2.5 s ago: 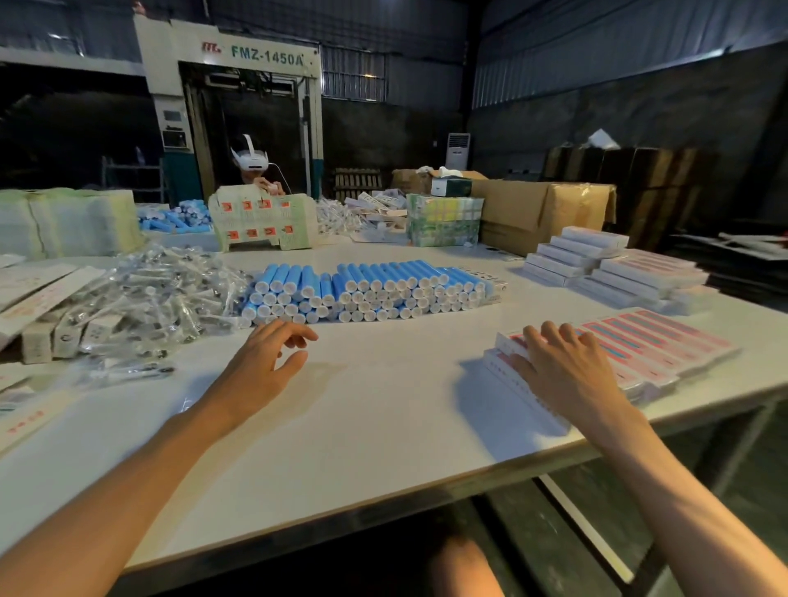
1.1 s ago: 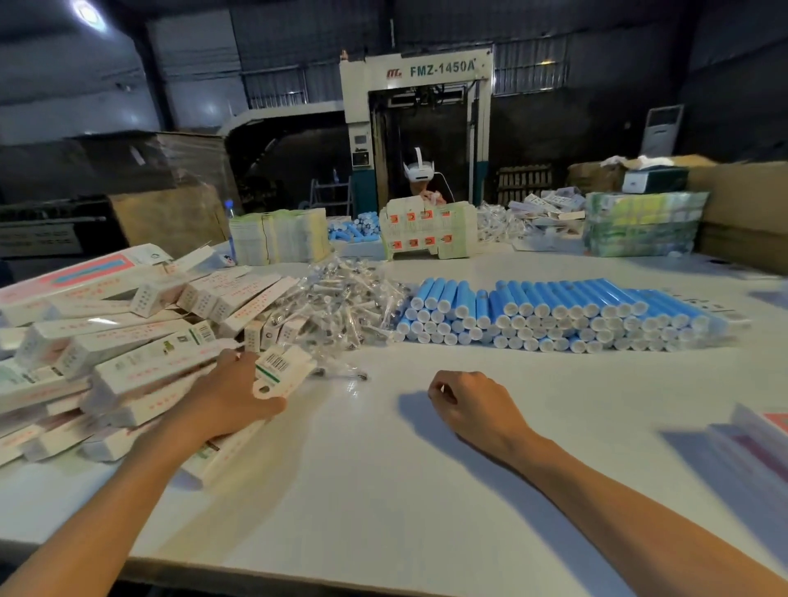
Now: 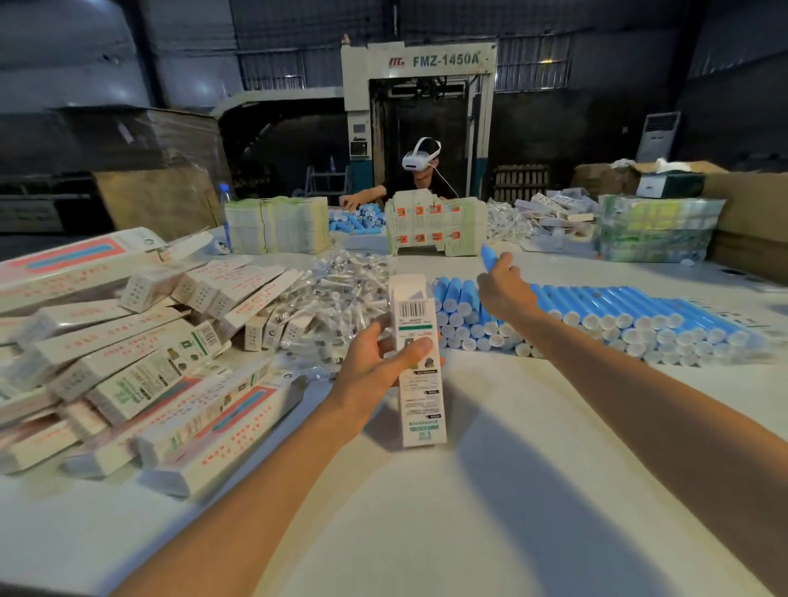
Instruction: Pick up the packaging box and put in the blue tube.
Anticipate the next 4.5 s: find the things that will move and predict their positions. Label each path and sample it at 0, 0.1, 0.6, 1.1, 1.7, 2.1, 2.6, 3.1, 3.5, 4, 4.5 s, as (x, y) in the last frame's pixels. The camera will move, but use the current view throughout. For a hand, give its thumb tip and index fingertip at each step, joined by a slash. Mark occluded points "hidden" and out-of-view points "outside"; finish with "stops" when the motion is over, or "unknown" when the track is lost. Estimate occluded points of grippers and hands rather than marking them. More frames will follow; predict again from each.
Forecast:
white printed packaging box: (419, 367) (420, 368) (429, 377) (411, 368) (320, 360) (338, 360) (436, 384) (436, 386) (438, 384) (444, 385) (435, 387)
blue tube: (491, 261) (490, 250) (461, 236) (422, 273) hidden hidden hidden hidden hidden hidden hidden
small clear-wrapped brush head: hidden hidden hidden hidden (415, 380) (415, 384) (463, 257) (434, 288) hidden hidden hidden
left hand: (424, 346)/(412, 322) (428, 346)/(414, 319) (444, 346)/(427, 318) (423, 336)/(414, 313) (307, 321)/(288, 310) (327, 323)/(332, 320) (450, 351)/(437, 326) (447, 353)/(436, 326) (444, 350)/(432, 318) (443, 354)/(430, 302) (458, 371)/(425, 299)
right hand: (487, 277)/(497, 270) (492, 256)/(490, 273) (450, 236)/(466, 221) (411, 284)/(421, 228) (419, 339)/(406, 330) (412, 379)/(412, 382) (466, 242)/(477, 220) (429, 291)/(429, 286) (457, 322)/(464, 291) (452, 337)/(448, 310) (449, 292)/(446, 291)

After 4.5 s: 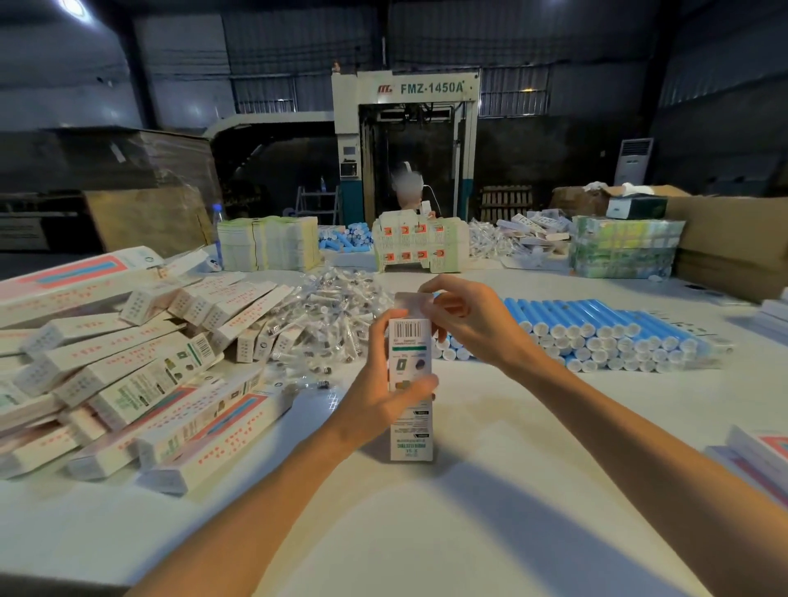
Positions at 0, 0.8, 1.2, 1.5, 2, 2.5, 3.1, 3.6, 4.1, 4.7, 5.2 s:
white printed packaging box: (410, 385) (407, 393) (405, 394) (400, 394) (402, 390) (469, 384) outside outside outside hidden hidden
left hand: (434, 374)/(404, 310) (431, 400)/(404, 319) (430, 398)/(405, 310) (425, 394)/(403, 318) (424, 373)/(385, 316) (434, 370)/(425, 321) (470, 447)/(486, 443) unknown
right hand: (425, 303)/(422, 302) (433, 317)/(423, 313) (432, 319)/(419, 315) (419, 343)/(413, 319) (414, 346)/(418, 306) (454, 362)/(448, 339) outside outside outside (440, 402)/(432, 398) (438, 402)/(427, 404)

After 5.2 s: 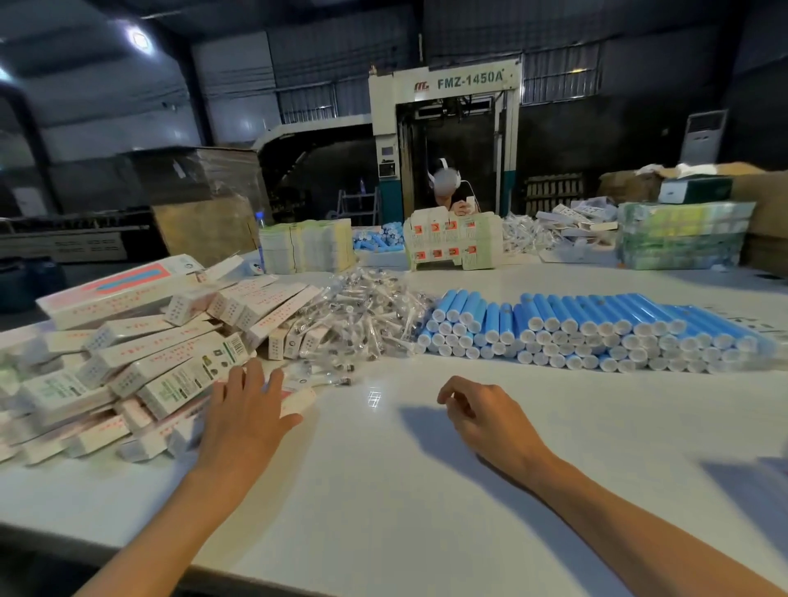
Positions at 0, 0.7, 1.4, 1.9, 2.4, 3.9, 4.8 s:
white printed packaging box: (222, 416) (362, 343) (377, 360) (396, 359) (403, 362) (390, 360) (397, 365)
blue tube: hidden hidden (459, 304) (484, 269) (451, 250) hidden hidden
small clear-wrapped brush head: hidden hidden hidden hidden hidden (473, 285) (429, 280)
left hand: (298, 415)/(271, 384) (374, 320)/(380, 322) (390, 340)/(401, 337) (417, 348)/(422, 339) (424, 350)/(426, 336) (409, 351)/(406, 334) (425, 357)/(422, 334)
right hand: (453, 400)/(441, 402) (498, 336)/(490, 329) (467, 298)/(473, 298) (481, 273)/(489, 279) (450, 231)/(454, 236) (463, 283)/(459, 276) (420, 268)/(427, 263)

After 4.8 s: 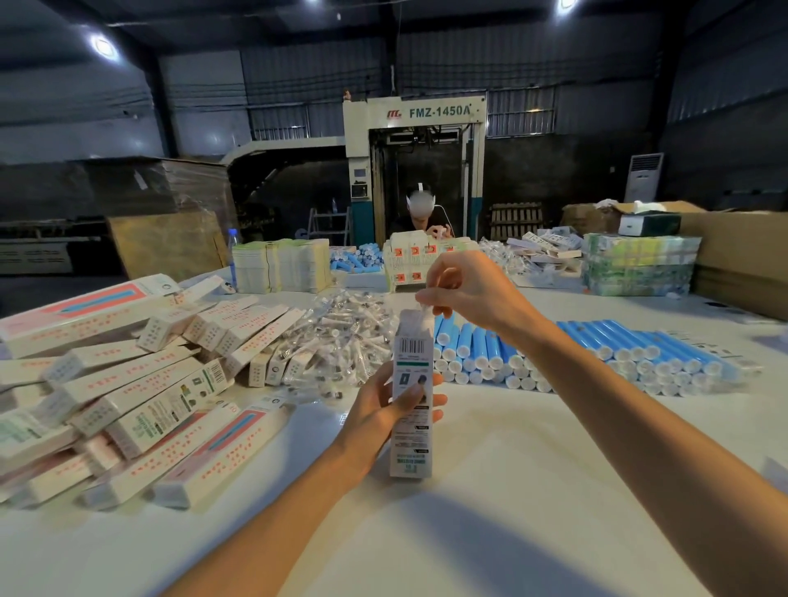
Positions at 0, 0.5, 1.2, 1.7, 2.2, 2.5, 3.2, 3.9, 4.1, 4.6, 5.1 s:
white printed packaging box: (412, 399) (410, 400) (413, 409) (416, 412) (431, 420) (445, 407) (445, 408) (443, 408) (438, 411) (465, 418) (466, 400)
left hand: (425, 386)/(419, 362) (422, 385)/(400, 347) (422, 388)/(397, 336) (423, 390)/(403, 341) (457, 415)/(420, 341) (460, 408)/(445, 333) (470, 412)/(448, 329) (465, 409)/(441, 324) (462, 406)/(435, 332) (450, 352)/(446, 340) (435, 348)/(438, 335)
right hand: (420, 296)/(428, 290) (422, 314)/(416, 312) (417, 372)/(418, 342) (425, 329)/(423, 324) (445, 341)/(444, 343) (467, 343)/(467, 341) (469, 340)/(467, 340) (465, 339)/(457, 337) (449, 353)/(448, 342) (468, 353)/(461, 343) (462, 352)/(446, 351)

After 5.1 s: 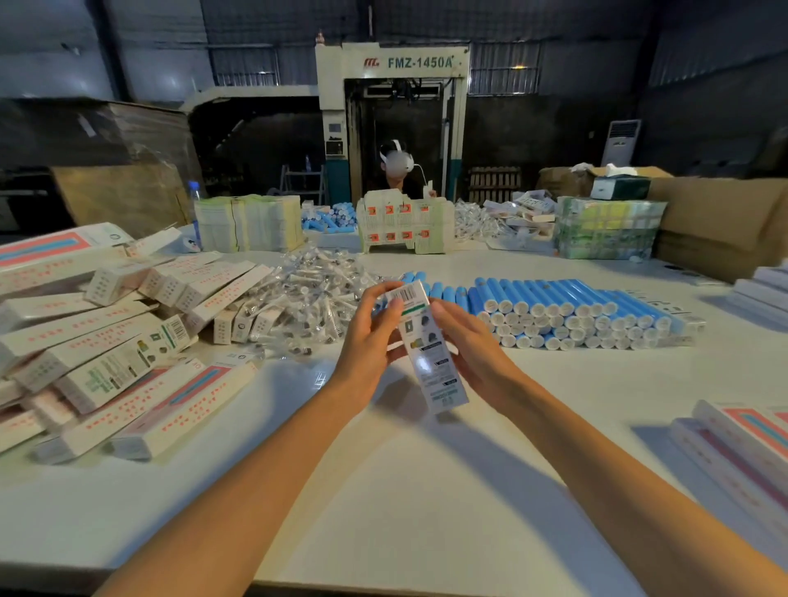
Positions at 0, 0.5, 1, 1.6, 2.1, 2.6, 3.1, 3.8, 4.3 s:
white printed packaging box: (428, 347) (481, 363) outside outside outside hidden hidden hidden hidden
white printed packaging box: (186, 407) (186, 407) (186, 407) (186, 407) (186, 407) (186, 407) (180, 405) (335, 345) (331, 335)
left hand: (403, 301)/(406, 288) (431, 332)/(423, 292) (465, 407)/(486, 409) (466, 412)/(489, 414) (448, 393)/(473, 399) (265, 358)/(246, 337) (227, 376)/(208, 372) (356, 310)/(363, 311) (367, 309)/(374, 308)
right hand: (429, 305)/(415, 305) (455, 325)/(445, 333) outside outside (530, 303)/(525, 315) (424, 369)/(417, 373) (424, 371)/(414, 374) (425, 279)/(430, 285) (420, 283)/(426, 276)

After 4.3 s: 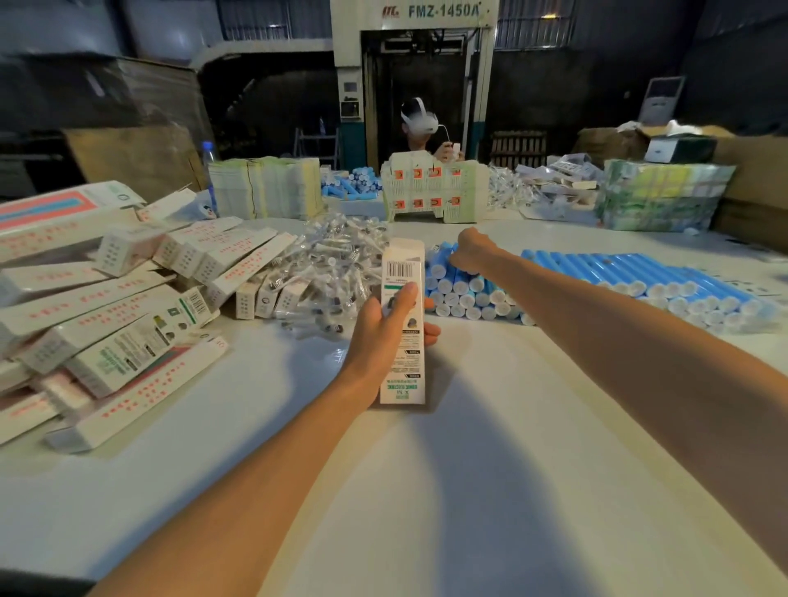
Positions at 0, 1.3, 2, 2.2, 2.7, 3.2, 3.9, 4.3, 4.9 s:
white printed packaging box: (403, 326) (504, 353) (356, 286) (356, 276) (429, 328) (519, 352) (516, 363) (548, 378) (527, 387)
blue tube: (453, 261) (472, 230) hidden hidden hidden hidden hidden hidden hidden
small clear-wrapped brush head: hidden hidden hidden (374, 271) (474, 234) (476, 218) hidden hidden hidden
left hand: (411, 285)/(418, 284) (470, 317)/(459, 295) (345, 292)/(338, 283) (353, 289)/(348, 283) (423, 305)/(417, 287) (476, 324)/(459, 294) (469, 319)/(453, 291) (475, 320)/(447, 268) (482, 335)/(462, 276)
right hand: (460, 255)/(466, 248) (459, 255)/(465, 174) (368, 292)/(369, 282) (359, 282)/(365, 288) (472, 227)/(484, 202) (478, 202)/(491, 180) (478, 291)/(482, 257) (471, 297)/(467, 274) (491, 269)/(486, 269)

